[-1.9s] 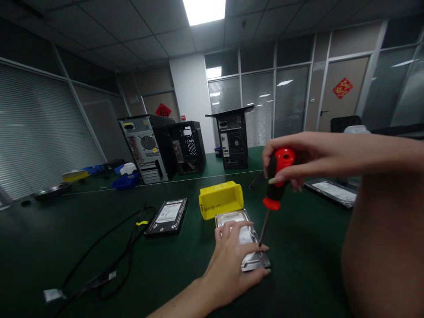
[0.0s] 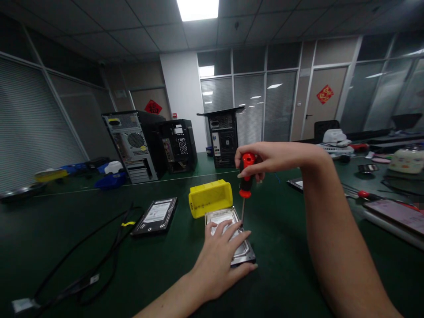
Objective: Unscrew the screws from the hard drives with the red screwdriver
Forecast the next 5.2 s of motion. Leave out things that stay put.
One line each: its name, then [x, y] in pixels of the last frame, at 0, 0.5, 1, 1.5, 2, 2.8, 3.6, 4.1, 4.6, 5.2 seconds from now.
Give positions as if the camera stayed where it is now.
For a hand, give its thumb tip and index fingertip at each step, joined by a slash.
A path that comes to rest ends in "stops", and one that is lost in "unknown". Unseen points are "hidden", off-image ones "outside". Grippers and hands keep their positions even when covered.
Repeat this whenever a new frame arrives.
right hand: [241, 177]/[238, 169] [245, 179]/[239, 169] [239, 181]/[237, 172] [237, 177]/[233, 173] [231, 179]/[227, 170] [228, 174]/[230, 173] [245, 167]/[233, 165] [247, 167]/[233, 165] [246, 168]/[234, 166] [235, 174]/[239, 172]

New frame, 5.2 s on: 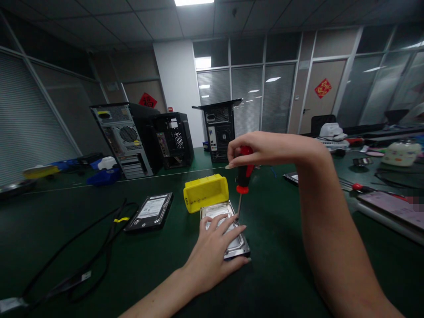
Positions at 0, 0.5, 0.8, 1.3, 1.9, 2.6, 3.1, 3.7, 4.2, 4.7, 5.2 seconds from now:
red and black screwdriver: [244, 179] [241, 181] [241, 180] [240, 179] [234, 178] stops
right hand: [229, 167]/[233, 166] [224, 156]/[224, 155] [218, 154]/[223, 154] [221, 165]/[221, 154] [217, 155]/[222, 160] [224, 159]/[220, 154] [220, 150]/[221, 156] [222, 150]/[222, 155] [221, 155]/[222, 159] [218, 163]/[216, 160] [218, 159]/[224, 159]

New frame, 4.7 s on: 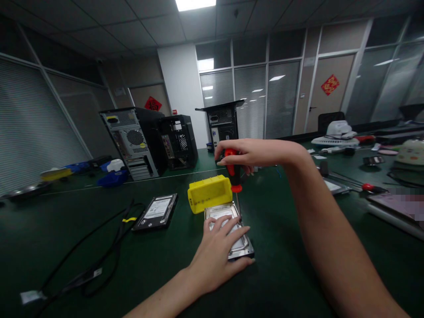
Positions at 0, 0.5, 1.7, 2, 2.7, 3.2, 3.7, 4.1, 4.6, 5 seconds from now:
right hand: [221, 164]/[219, 162] [221, 160]/[226, 161] [218, 157]/[224, 161] [221, 152]/[216, 157] [224, 150]/[228, 159] [228, 153]/[234, 158] [223, 151]/[237, 160] [217, 156]/[230, 163] [219, 154]/[230, 162] [222, 154]/[223, 160]

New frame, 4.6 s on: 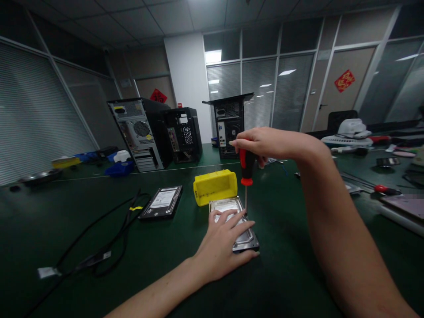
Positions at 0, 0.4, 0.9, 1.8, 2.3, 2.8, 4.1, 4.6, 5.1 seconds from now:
left hand: [259, 258]/[257, 224] [258, 256]/[257, 224] [258, 257]/[258, 224] [259, 256]/[258, 223] [259, 257]/[258, 223] [259, 257]/[257, 224] [261, 258]/[248, 214] [259, 244]/[248, 214] [260, 244]/[249, 214]
right hand: [229, 145]/[239, 154] [233, 146]/[232, 153] [234, 143]/[243, 152] [234, 146]/[234, 149] [227, 147]/[241, 156] [226, 139]/[232, 150] [234, 157]/[230, 148] [233, 154]/[230, 147] [228, 148]/[228, 150]

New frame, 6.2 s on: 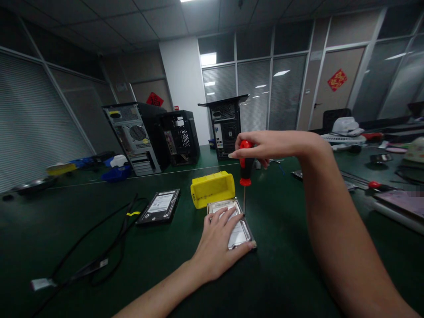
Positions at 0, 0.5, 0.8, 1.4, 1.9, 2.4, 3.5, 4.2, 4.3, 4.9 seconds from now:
red and black screwdriver: [246, 172] [247, 173] [243, 174] [241, 173] [243, 172] [243, 174] [257, 150] [263, 171] [263, 170] [268, 168]
silver hard drive with white label: [231, 224] [231, 224] [231, 224] [231, 224] [231, 225] [230, 225] [231, 225] [229, 226] [229, 226] [181, 251]
right hand: [233, 160]/[238, 155] [231, 151]/[237, 156] [228, 151]/[228, 156] [221, 147]/[231, 160] [229, 150]/[238, 155] [226, 146]/[228, 156] [249, 134]/[246, 123] [251, 156]/[247, 153] [252, 155]/[248, 153] [256, 153]/[252, 150]

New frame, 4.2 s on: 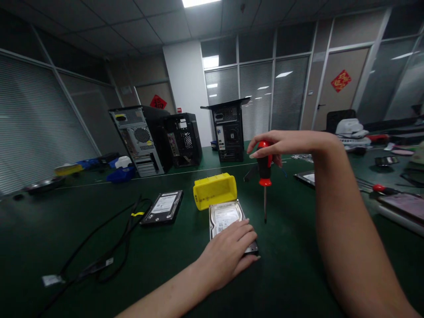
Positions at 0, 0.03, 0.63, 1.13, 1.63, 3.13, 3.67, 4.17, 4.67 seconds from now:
red and black screwdriver: [264, 173] [265, 173] [269, 171] [273, 171] [268, 173] [263, 176] [320, 150] [335, 184] [337, 191]
silver hard drive with white label: [231, 227] [231, 228] [184, 251] [139, 262] [137, 253] [155, 224] [158, 218] stops
black hard drive with white label: [163, 207] [163, 207] [163, 207] [163, 207] [165, 205] [171, 193] [174, 189] stops
dark-edged hard drive with white label: [308, 178] [308, 178] [308, 178] [308, 178] [308, 178] [308, 178] [308, 178] [317, 180] [309, 186]
left hand: [259, 263]/[261, 241] [258, 263]/[260, 242] [203, 299]/[214, 268] [144, 310]/[163, 276] [135, 297]/[154, 275] [158, 252]/[173, 227] [159, 249]/[170, 222] [167, 252]/[180, 235] [171, 254]/[189, 246]
right hand: [253, 159]/[249, 156] [253, 158]/[249, 156] [257, 156]/[254, 153] [261, 156]/[259, 154] [255, 157]/[254, 156] [249, 161]/[247, 156] [303, 124]/[299, 133] [303, 174]/[304, 174] [300, 186]/[298, 182]

